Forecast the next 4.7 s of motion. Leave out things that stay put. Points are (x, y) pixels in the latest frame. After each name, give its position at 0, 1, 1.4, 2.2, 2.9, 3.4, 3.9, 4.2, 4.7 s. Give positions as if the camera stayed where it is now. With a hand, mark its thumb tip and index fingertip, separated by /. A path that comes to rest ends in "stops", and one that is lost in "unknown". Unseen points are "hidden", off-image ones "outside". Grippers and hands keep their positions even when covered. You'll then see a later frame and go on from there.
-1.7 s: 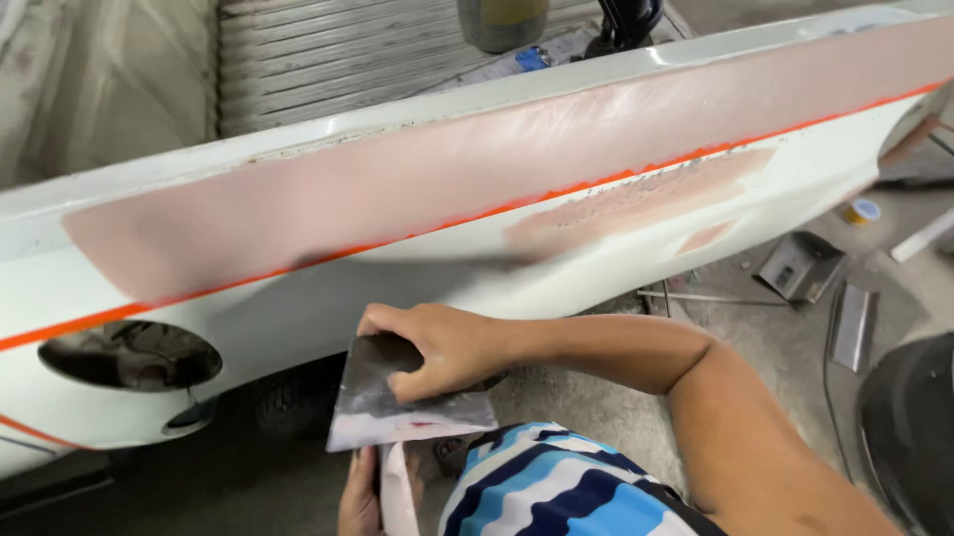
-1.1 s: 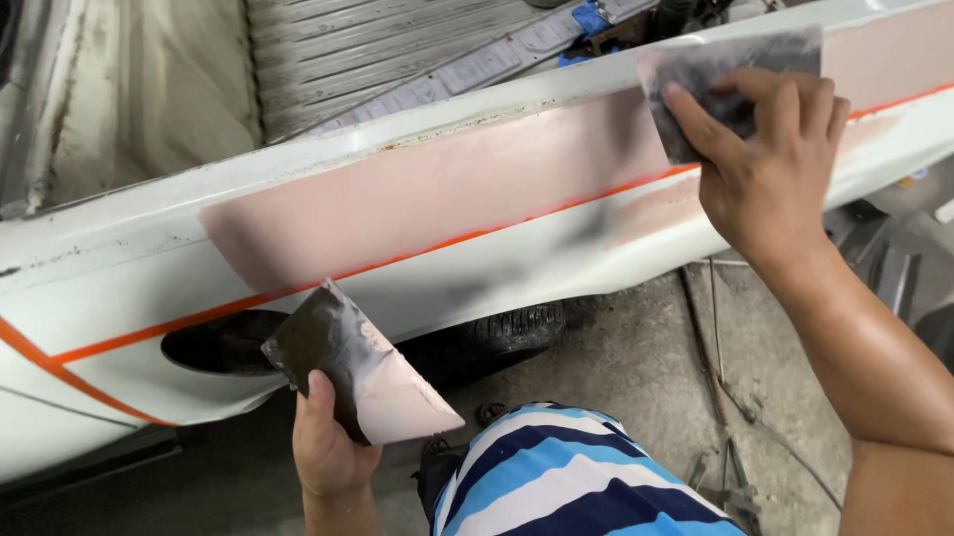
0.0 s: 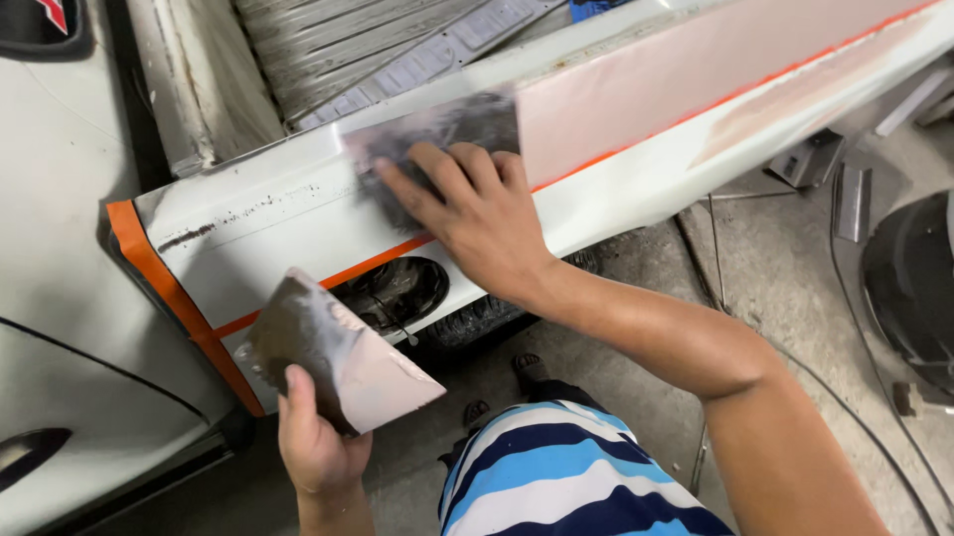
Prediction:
metal putty spreader: (331, 357) (575, 338) (615, 373) (710, 319) (730, 143) (768, 135) (761, 136) (744, 141) (750, 140)
metal putty spreader: (440, 156) (689, 333) (665, 445) (856, 388) (819, 249) (812, 134) (822, 125) (799, 141) (790, 146)
left hand: (295, 369)/(313, 324) (562, 330)/(575, 329) (611, 365)/(616, 353) (689, 299)/(699, 302) (741, 127)/(715, 112) (786, 118)/(758, 110) (777, 118)/(752, 110) (759, 121)/(734, 115) (764, 124)/(741, 116)
right hand: (445, 209)/(391, 161) (707, 376)/(678, 333) (672, 490)/(636, 464) (842, 437)/(819, 383) (830, 260)/(821, 244) (801, 141)/(814, 116) (815, 136)/(823, 112) (792, 157)/(795, 132) (787, 152)/(795, 126)

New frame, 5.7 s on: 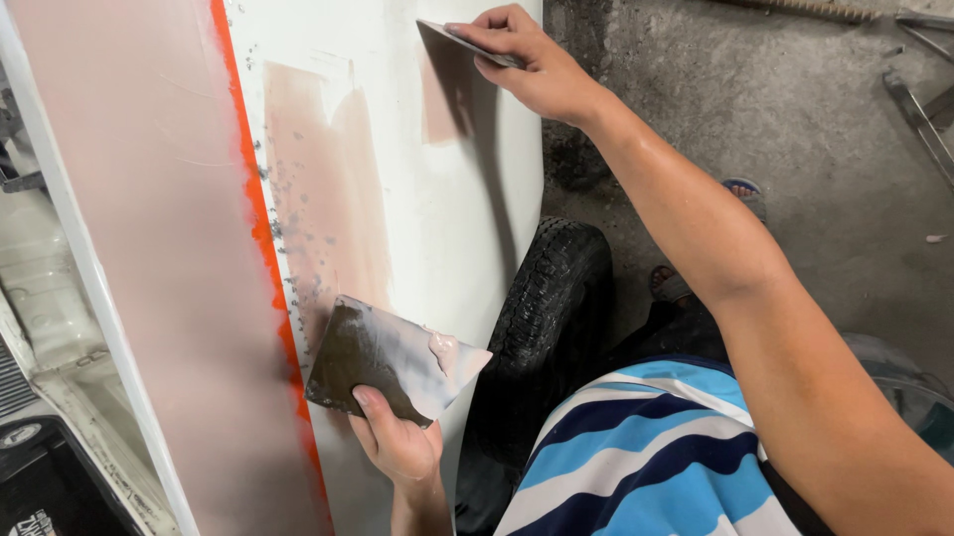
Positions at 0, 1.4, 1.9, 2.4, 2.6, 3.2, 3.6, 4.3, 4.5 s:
metal putty spreader: (391, 362) (395, 364) (396, 357) (397, 354) (397, 353) (400, 348) (398, 353) (397, 347) (419, 340)
metal putty spreader: (471, 46) (491, 129) (466, 81) (483, 91) (468, 51) (501, 123) (462, 45) (491, 149) (519, 75)
left hand: (359, 389)/(363, 344) (364, 392)/(365, 345) (366, 381)/(372, 336) (369, 386)/(372, 341) (366, 382)/(371, 336) (383, 378)/(362, 342) (369, 379)/(366, 335) (370, 375)/(375, 329) (387, 365)/(389, 324)
right hand: (478, 68)/(447, 38) (494, 147)/(464, 111) (469, 111)/(438, 69) (491, 114)/(460, 77) (479, 75)/(449, 40) (505, 148)/(470, 113) (473, 68)/(443, 34) (503, 168)/(468, 137) (541, 105)/(510, 67)

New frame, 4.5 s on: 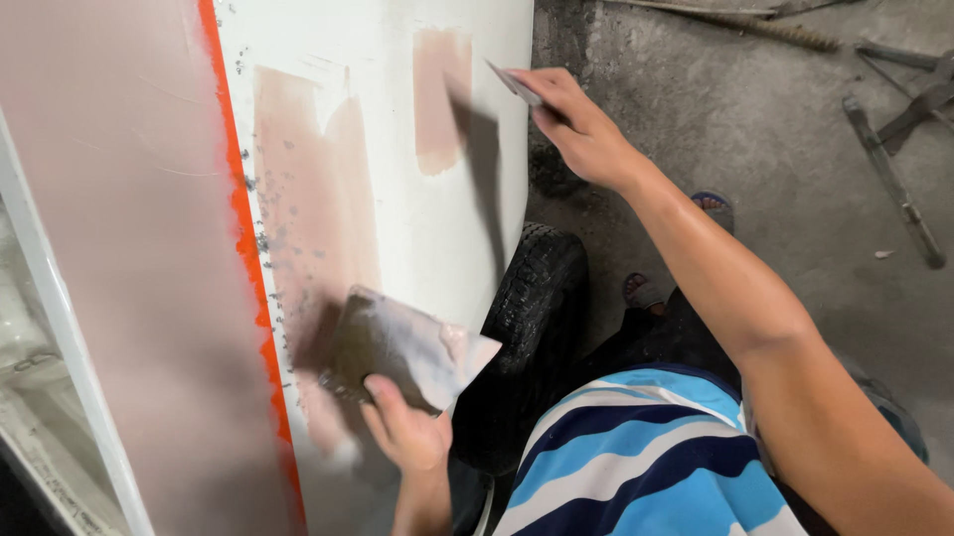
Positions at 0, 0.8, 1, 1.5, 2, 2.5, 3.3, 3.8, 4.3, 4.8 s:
metal putty spreader: (408, 351) (533, 238) (551, 217) (425, 122) outside outside outside outside outside outside
metal putty spreader: (517, 86) (694, 292) (662, 261) (612, 125) (538, 62) (541, 69) (544, 51) (544, 62) (541, 49) (546, 60)
left hand: (375, 378)/(376, 334) (517, 262)/(546, 273) (536, 232)/(552, 246) (391, 124)/(437, 109) outside outside outside outside outside outside
right hand: (538, 117)/(508, 77) (691, 333)/(643, 299) (690, 317)/(616, 289) (624, 115)/(599, 127) (555, 26)/(543, 64) (556, 40)/(539, 75) (551, 27)/(527, 61) (553, 35)/(530, 67) (548, 23)/(525, 52) (557, 31)/(535, 71)

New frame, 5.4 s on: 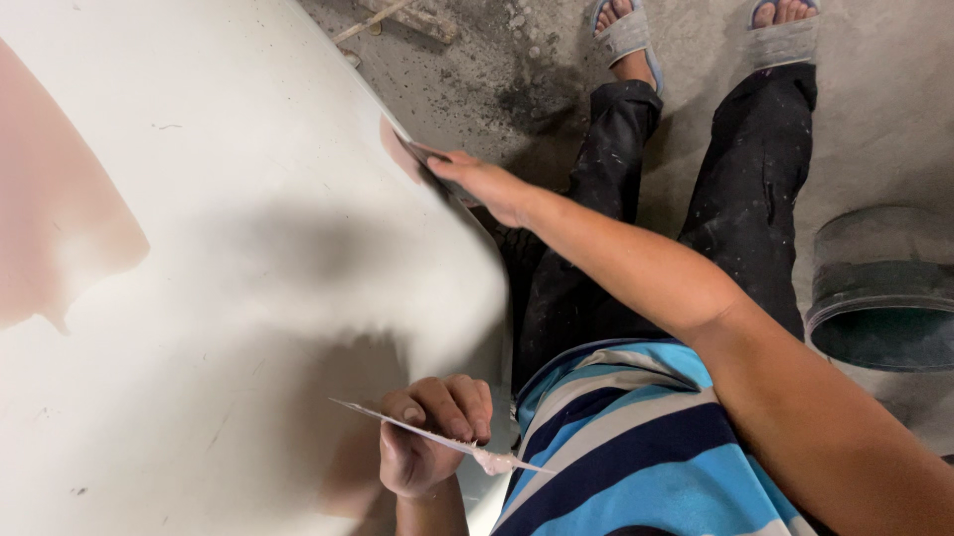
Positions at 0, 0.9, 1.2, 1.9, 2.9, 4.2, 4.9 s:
metal putty spreader: (434, 438) (435, 419) (480, 295) outside outside outside outside
metal putty spreader: (432, 161) (463, 136) (626, 279) outside outside hidden hidden
left hand: (386, 428)/(417, 419) (389, 418)/(420, 392) (442, 321)/(458, 265) outside/(603, 532) outside outside/(191, 485) outside
right hand: (430, 163)/(431, 155) (470, 145)/(465, 120) (647, 295)/(607, 277) outside outside unknown

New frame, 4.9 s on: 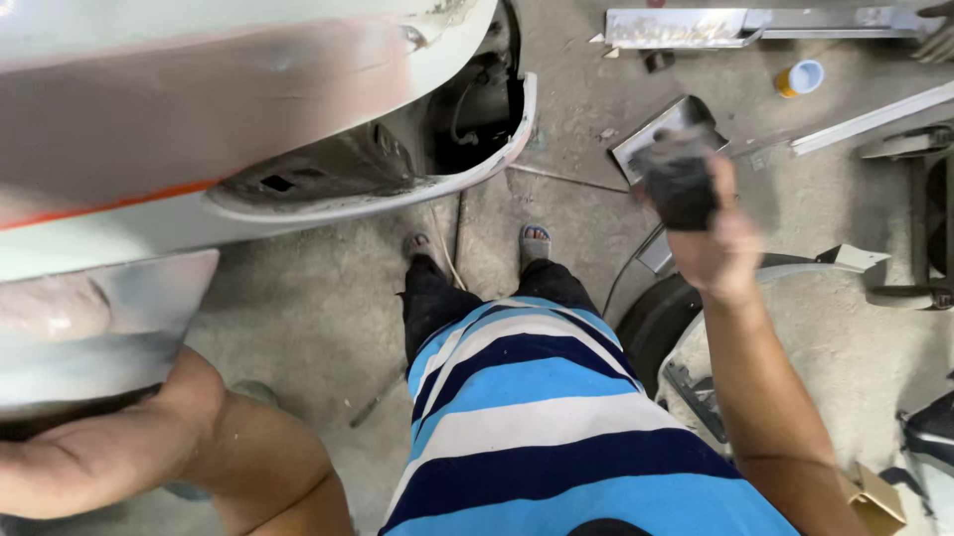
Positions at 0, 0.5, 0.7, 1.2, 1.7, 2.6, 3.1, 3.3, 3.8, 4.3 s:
metal putty spreader: (75, 339) (143, 403) (149, 392) (168, 358) (167, 358) (184, 350) (405, 260) (427, 239) (350, 334) (351, 319)
metal putty spreader: (678, 179) (567, 113) (572, 113) (577, 64) (576, 102) (565, 131) (581, 185) (569, 212) (568, 154) (556, 160)
left hand: (21, 404)/outside (175, 361)/(75, 426) (174, 350)/(87, 410) (184, 331)/(89, 447) (198, 339)/(99, 432) (218, 336)/(110, 411) (406, 289)/(400, 252) (429, 270)/(433, 234) (360, 369)/(297, 324) (364, 345)/(320, 291)
right hand: (710, 225)/(672, 148) (553, 180)/(529, 131) (565, 183)/(538, 139) (562, 134)/(542, 99) (572, 174)/(543, 136) (547, 188)/(530, 142) (562, 259)/(542, 203) (558, 296)/(529, 241) (547, 206)/(531, 163) (534, 207)/(520, 162)

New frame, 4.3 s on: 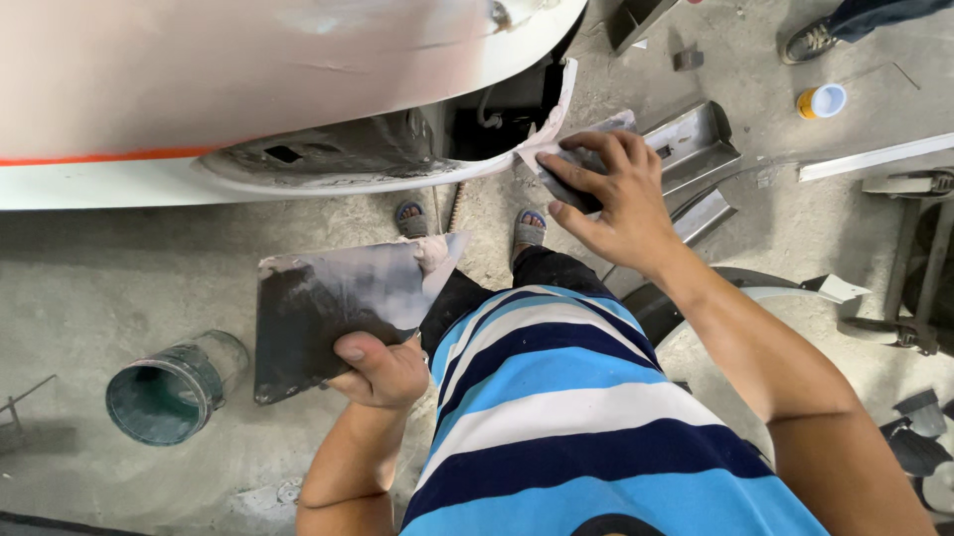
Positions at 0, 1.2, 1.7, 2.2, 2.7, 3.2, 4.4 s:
metal putty spreader: (346, 310) (350, 304) (350, 307) (356, 310) (384, 305) (419, 287) (404, 324)
metal putty spreader: (584, 164) (607, 147) (591, 148) (618, 104) (645, 78) (632, 96) (607, 176)
left hand: (357, 340)/(314, 275) (356, 333)/(316, 270) (358, 335)/(319, 276) (363, 336)/(319, 283) (391, 335)/(366, 285) (416, 310)/(429, 273) (404, 361)/(372, 312)
right hand: (553, 210)/(545, 159) (562, 207)/(557, 158) (541, 204)/(537, 157) (569, 167)/(566, 119) (598, 144)/(593, 99) (584, 156)/(587, 108) (571, 243)/(554, 196)

